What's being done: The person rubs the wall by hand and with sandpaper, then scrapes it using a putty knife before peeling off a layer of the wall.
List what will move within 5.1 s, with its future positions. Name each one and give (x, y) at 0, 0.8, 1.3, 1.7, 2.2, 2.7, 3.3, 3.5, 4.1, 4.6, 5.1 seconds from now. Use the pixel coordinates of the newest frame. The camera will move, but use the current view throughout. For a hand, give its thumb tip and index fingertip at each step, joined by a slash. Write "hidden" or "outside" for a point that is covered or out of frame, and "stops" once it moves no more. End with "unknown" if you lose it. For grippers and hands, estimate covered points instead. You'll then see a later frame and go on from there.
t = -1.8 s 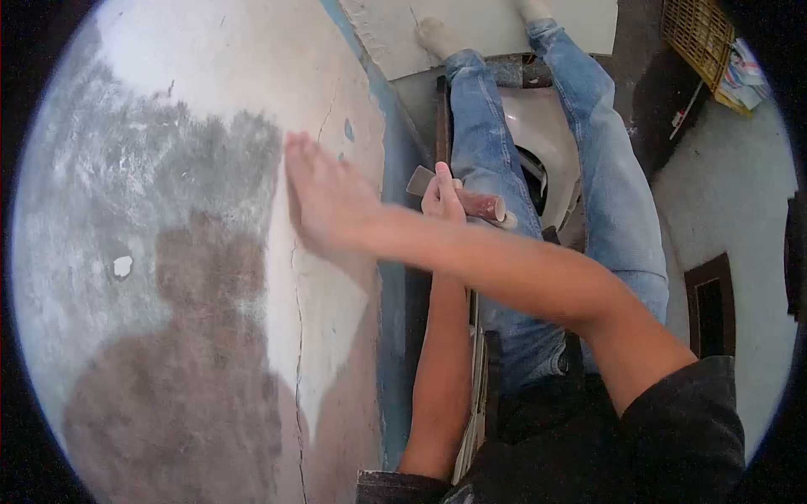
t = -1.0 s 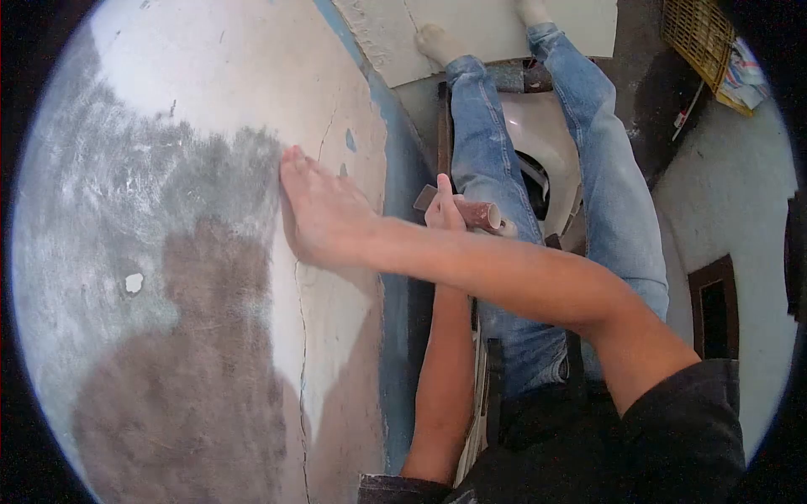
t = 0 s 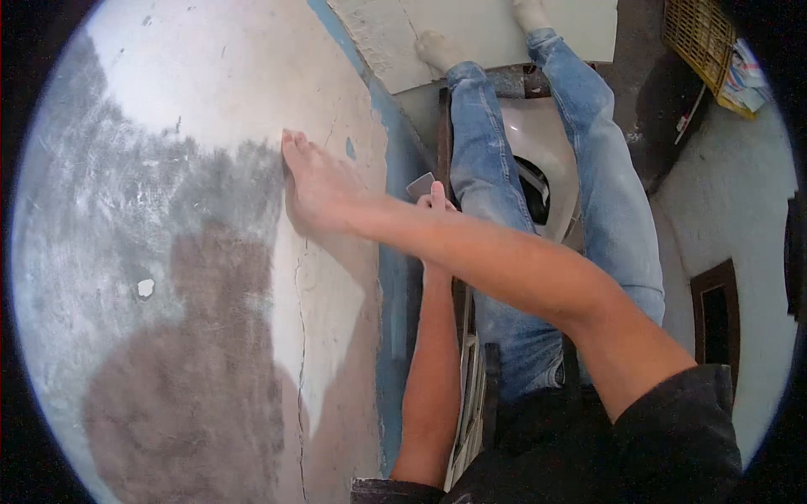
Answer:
small sandpaper piece: hidden hidden hidden hidden hidden hidden (273, 160) (276, 134) (279, 120) (282, 109) (272, 145)
rolled reddish sandpaper: (468, 206) (457, 186) (452, 191) (486, 179) (492, 156) stops
putty knife: (421, 188) (403, 203) (429, 187) (456, 176) (463, 155) (468, 156) stops
left hand: (438, 186)/(446, 209) (469, 179)/(430, 196) (458, 189)/(423, 204) (485, 186)/(462, 190) (492, 168)/(478, 165) stops
right hand: (306, 183)/(292, 133) (294, 211)/(281, 154) (301, 208)/(291, 151) (294, 185)/(291, 130) (297, 193)/(287, 139) (295, 196)/(282, 145) (265, 218)/(261, 142) (245, 193)/(261, 118) unknown

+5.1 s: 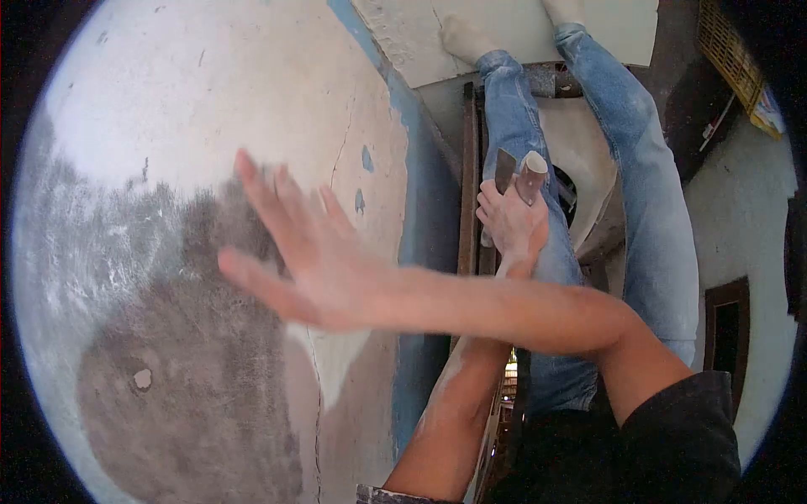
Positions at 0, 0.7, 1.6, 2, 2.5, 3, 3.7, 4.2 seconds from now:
small sandpaper piece: (270, 180) hidden (284, 176) (275, 174) (271, 134) (260, 195) (281, 191) (294, 189)
right hand: (227, 258)/(257, 143) (234, 230)/(279, 142) (247, 262)/(287, 177) (240, 273)/(280, 178) (213, 232)/(244, 112) (217, 326)/(227, 182) unknown

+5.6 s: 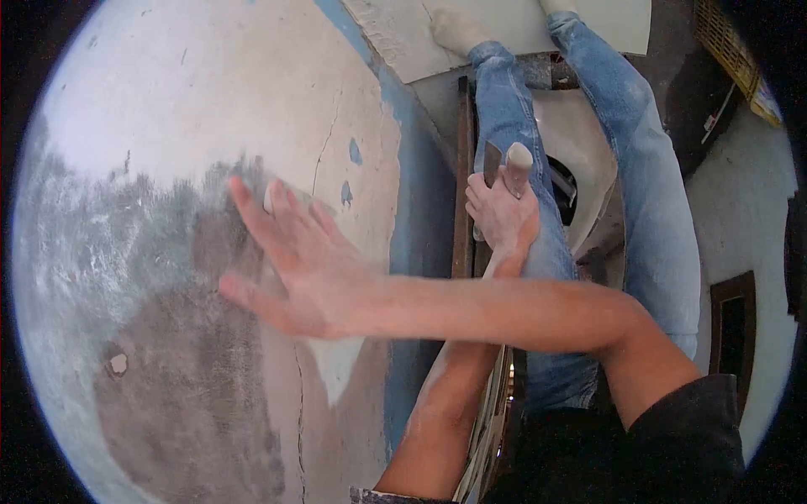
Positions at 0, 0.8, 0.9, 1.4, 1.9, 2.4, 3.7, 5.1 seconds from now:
small sandpaper piece: (272, 197) (277, 141) (275, 146) (275, 184) (281, 134) (287, 167) (284, 136) (267, 173)
right hand: (230, 290)/(247, 178) (215, 207)/(261, 111) (208, 209)/(266, 122) (235, 271)/(260, 166) (219, 202)/(267, 113) (233, 234)/(288, 172) (293, 153)/(288, 131) (279, 215)/(287, 172)

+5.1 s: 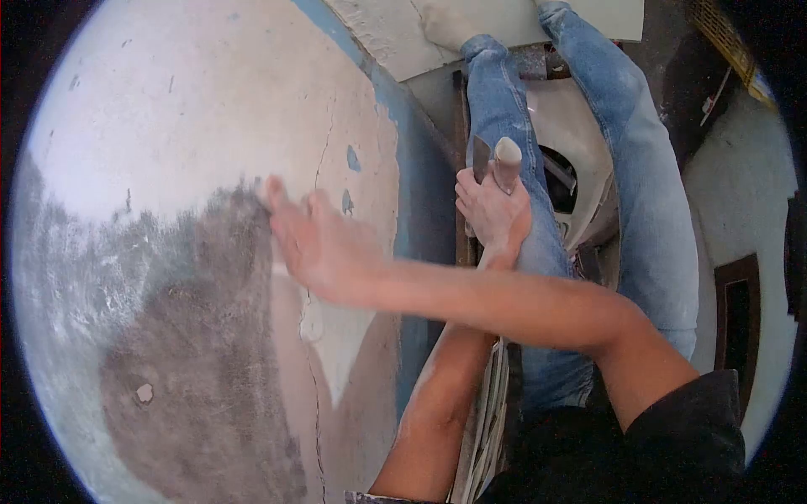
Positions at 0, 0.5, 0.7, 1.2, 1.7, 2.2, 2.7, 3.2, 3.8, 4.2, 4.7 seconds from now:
small sandpaper piece: (265, 190) (278, 157) (272, 158) (270, 141) (283, 136) (264, 186) (265, 162) (259, 191) (268, 168) (276, 159) (244, 179)
right hand: (279, 230)/(284, 186) (280, 191)/(293, 150) (266, 195)/(278, 156) (268, 160)/(285, 134) (286, 160)/(298, 132) (271, 224)/(281, 180) (275, 190)/(283, 155) (267, 225)/(273, 184) (276, 204)/(283, 167) (295, 177)/(293, 149) (268, 242)/(264, 180)

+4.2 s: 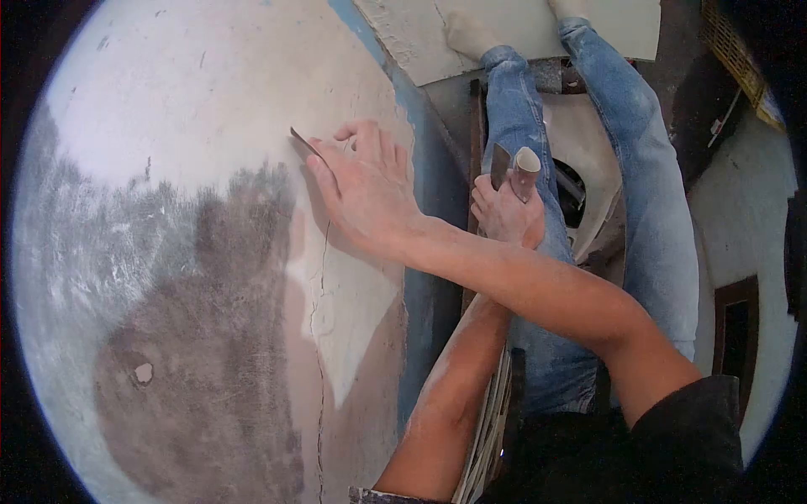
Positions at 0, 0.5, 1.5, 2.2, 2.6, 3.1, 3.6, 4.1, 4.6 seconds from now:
small sandpaper piece: (305, 146) (270, 163) (253, 167) (263, 173) (270, 165) (285, 128) (274, 171) (287, 172) (310, 147)
right hand: (323, 166)/(322, 138) (289, 230)/(290, 166) (203, 292)/(228, 159) (222, 305)/(233, 169) (226, 274)/(252, 151) (255, 188)/(309, 130) (248, 261)/(297, 173) (268, 257)/(314, 177) (282, 201)/(335, 148)

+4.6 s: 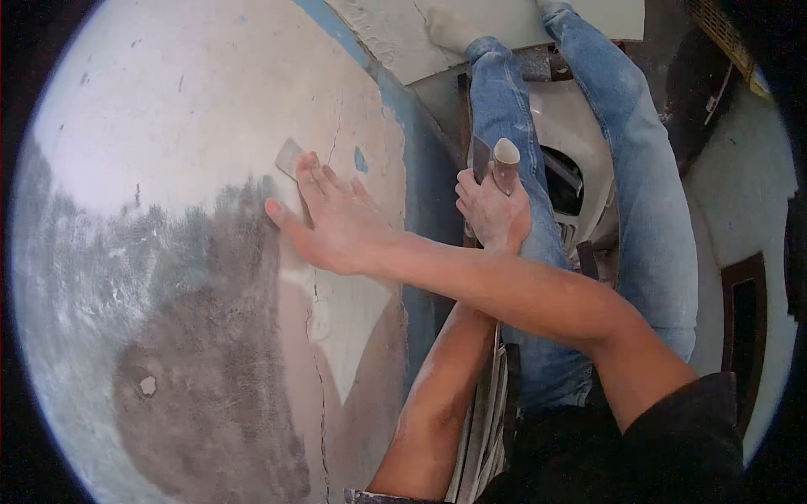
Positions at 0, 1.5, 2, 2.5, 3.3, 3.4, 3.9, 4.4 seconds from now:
small sandpaper piece: (290, 159) (271, 155) (257, 193) (269, 125) (246, 156) (243, 198) (253, 134) (230, 194)
right hand: (267, 213)/(316, 156) (230, 230)/(282, 139) (234, 300)/(250, 188) (216, 183)/(262, 101) (203, 245)/(235, 141) (223, 318)/(224, 196) (210, 220)/(242, 118) (207, 318)/(222, 188)

